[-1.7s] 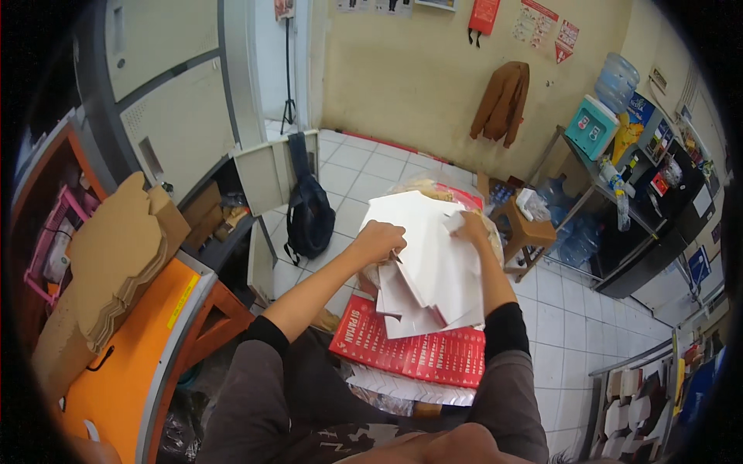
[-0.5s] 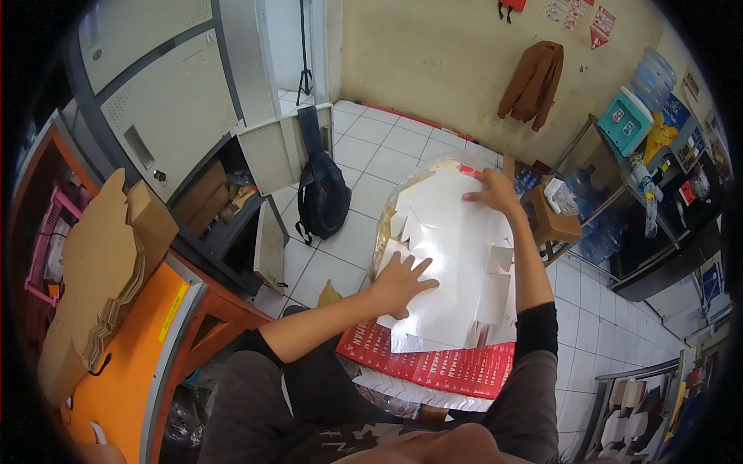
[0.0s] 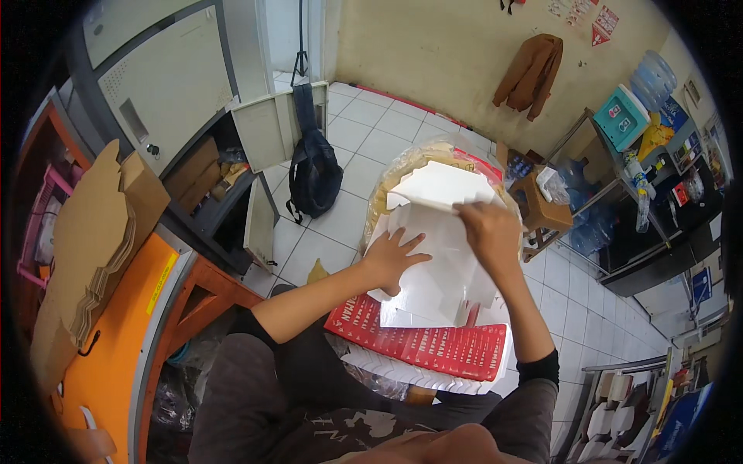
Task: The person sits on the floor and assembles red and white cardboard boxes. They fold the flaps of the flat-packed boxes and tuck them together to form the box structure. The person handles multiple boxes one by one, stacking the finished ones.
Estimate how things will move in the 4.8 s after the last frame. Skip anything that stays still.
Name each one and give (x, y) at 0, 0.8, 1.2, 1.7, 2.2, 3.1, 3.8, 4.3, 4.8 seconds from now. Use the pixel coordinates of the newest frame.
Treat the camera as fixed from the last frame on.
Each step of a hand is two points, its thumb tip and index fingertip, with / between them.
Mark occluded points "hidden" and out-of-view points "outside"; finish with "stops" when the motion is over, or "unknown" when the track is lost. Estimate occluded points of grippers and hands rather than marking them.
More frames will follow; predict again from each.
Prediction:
stack of flat white box blanks: (439, 258) (435, 254) (446, 250) (445, 242) (448, 238) (445, 248) (451, 243) (449, 231) (449, 231)
left hand: (393, 289)/(427, 257) (408, 222)/(400, 211) (404, 217)/(398, 209) (407, 228)/(403, 200) (390, 244)/(396, 240) (405, 216)/(406, 209) (385, 305)/(398, 290) (405, 266)/(404, 257) (408, 265)/(408, 252)
right hand: (468, 219)/(462, 209) (496, 238)/(529, 221) (486, 275)/(513, 263) (485, 266)/(491, 249) (486, 291)/(468, 277) (444, 332)/(443, 302) (452, 327)/(451, 312) (460, 287)/(463, 282) (452, 289)/(462, 278)

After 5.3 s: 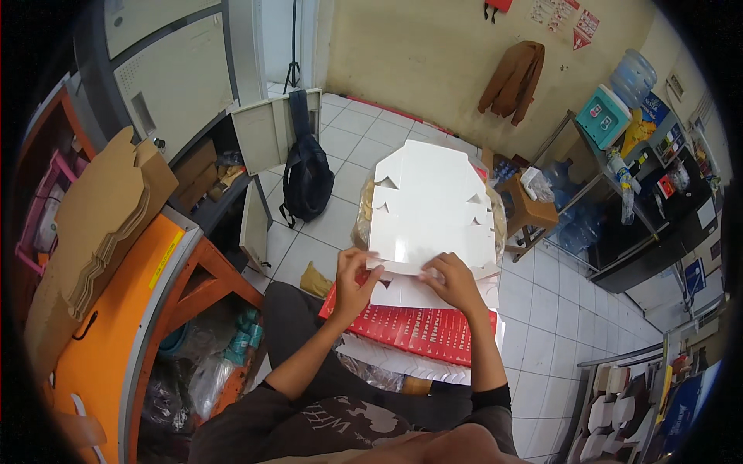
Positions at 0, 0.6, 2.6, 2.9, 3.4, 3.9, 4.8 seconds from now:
red and white cardboard box: hidden (430, 211) (346, 290) (337, 265) (330, 277) (322, 286) (319, 282)
left hand: (379, 267)/(374, 255) (381, 263)/(364, 243) (290, 289)/(300, 278) (302, 293)/(302, 285) (343, 280)/(341, 266) (311, 270)/(313, 256) (327, 292)/(336, 276)
right hand: (422, 280)/(429, 270) (411, 271)/(410, 257) (391, 294)/(403, 279) (395, 297)/(391, 299) (370, 304)/(368, 290) (379, 341)/(362, 310) (344, 330)/(348, 299)

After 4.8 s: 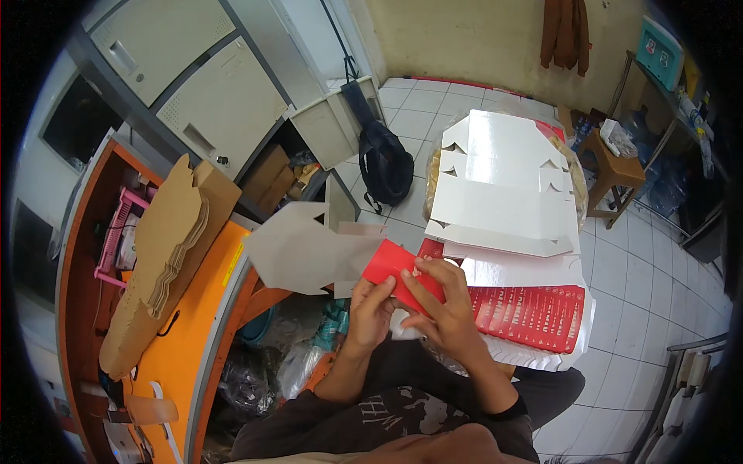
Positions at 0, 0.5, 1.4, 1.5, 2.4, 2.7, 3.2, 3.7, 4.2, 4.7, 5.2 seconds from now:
red and white cardboard box: (377, 267) (392, 292) (374, 299) (385, 293) (356, 322) (352, 317) (359, 308) (390, 319) (402, 307) (511, 320) (628, 343)
left hand: (386, 276)/(397, 260) (366, 289)/(378, 286) (367, 308)/(364, 290) (385, 346)/(379, 310) (372, 349)/(384, 340) (370, 342)/(378, 321) (327, 371)/(305, 362) (383, 356)/(369, 325) (382, 383)/(365, 345) (421, 373)/(422, 280) (573, 318)/(583, 287)
right hand: (404, 315)/(405, 282) (441, 327)/(434, 325) (402, 327)/(390, 329) (418, 310)/(406, 314) (392, 328)/(396, 318) (390, 330)/(390, 321) (393, 331)/(408, 327) (418, 345)/(442, 354) (381, 365)/(398, 372) (509, 403)/(524, 369) (602, 377)/(607, 371)

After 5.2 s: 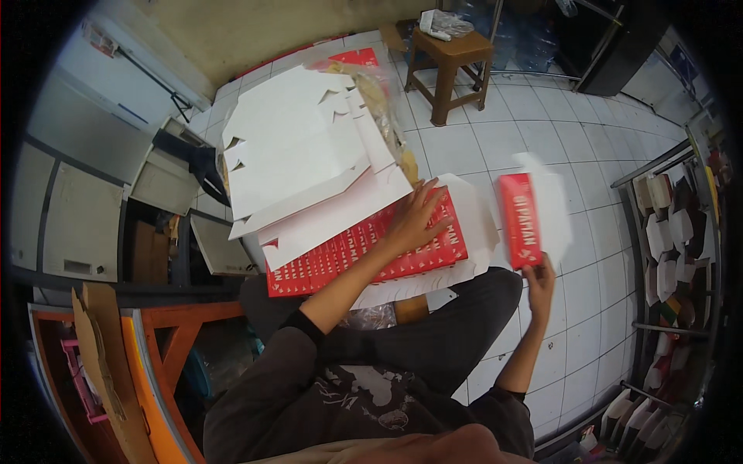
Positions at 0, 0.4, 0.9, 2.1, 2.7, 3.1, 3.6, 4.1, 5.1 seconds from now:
red and white cardboard box: (528, 218) (478, 219) (468, 219) (460, 220) (460, 220) (460, 220) hidden hidden hidden
red and white cardboard box: hidden hidden hidden hidden hidden (261, 157) (269, 157) (269, 156) (228, 225)
left hand: (449, 222)/(441, 186) (445, 222)/(434, 185) (445, 235)/(436, 186) (447, 237)/(438, 187) (434, 271)/(442, 243) (225, 241)/(228, 235) (256, 230)/(254, 219) (261, 229)/(253, 218) (235, 253)/(249, 238)
right hand: (525, 263)/(528, 253) (484, 255)/(484, 249) (469, 259)/(471, 247) (484, 212)/(471, 204) (494, 185)/(484, 187) (277, 220)/(277, 202) (283, 223)/(282, 206) (282, 222)/(283, 202) (279, 300)/(265, 296)

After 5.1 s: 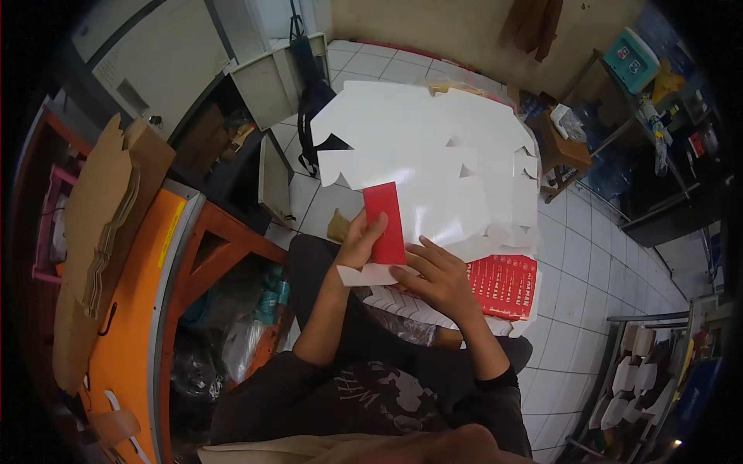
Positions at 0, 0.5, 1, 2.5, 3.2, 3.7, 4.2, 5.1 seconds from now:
red and white cardboard box: (406, 186) (384, 201) (376, 219) (353, 222) (354, 237) (311, 249) (304, 246) (304, 277)
left hand: (378, 212)/(389, 205) (341, 238)/(347, 229) (328, 253)/(326, 228) (333, 228)/(345, 217) (251, 213)/(297, 203) (291, 254)/(288, 252) (296, 249)/(300, 246) (312, 302)/(320, 290)
right hand: (402, 281)/(396, 271) (478, 234)/(463, 221) (419, 270)/(409, 251) (423, 248)/(410, 231) (381, 277)/(367, 270) (349, 274)/(343, 277) (338, 274)/(326, 277) (326, 270)/(335, 255)

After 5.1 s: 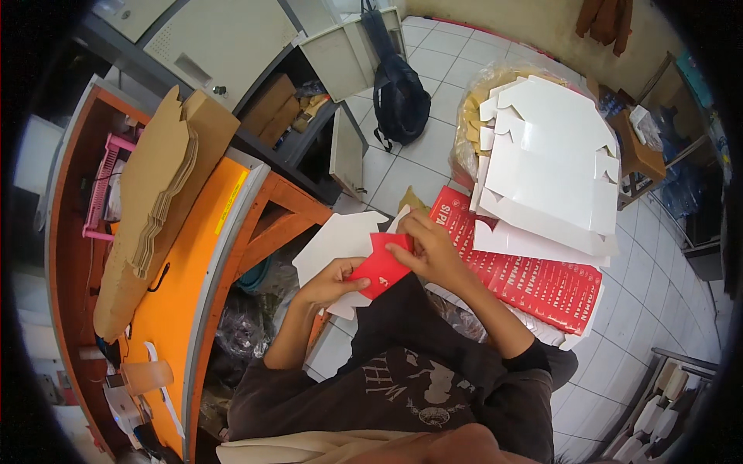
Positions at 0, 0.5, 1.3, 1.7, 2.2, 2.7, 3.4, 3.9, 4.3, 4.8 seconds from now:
red and white cardboard box: (366, 258) (362, 258) (406, 217) (407, 218) (499, 190) (612, 303) (605, 324) (583, 302) (579, 297) (573, 297)
left hand: (372, 282)/(382, 270) (339, 269)/(333, 238) (381, 277)/(364, 256) (350, 279)/(348, 281) (422, 254)/(400, 231) (550, 344)/(568, 232) (593, 290)/(600, 262) (578, 299)/(591, 263) (568, 308)/(591, 260) (569, 309)/(590, 261)
right hand: (391, 252)/(402, 238) (394, 255)/(400, 245) (418, 290)/(453, 307) (411, 325)/(427, 339) (456, 334)/(472, 329) (577, 390)/(624, 354) (593, 356)/(593, 352) (571, 331)/(574, 324) (564, 325)/(569, 317) (562, 325)/(566, 318)

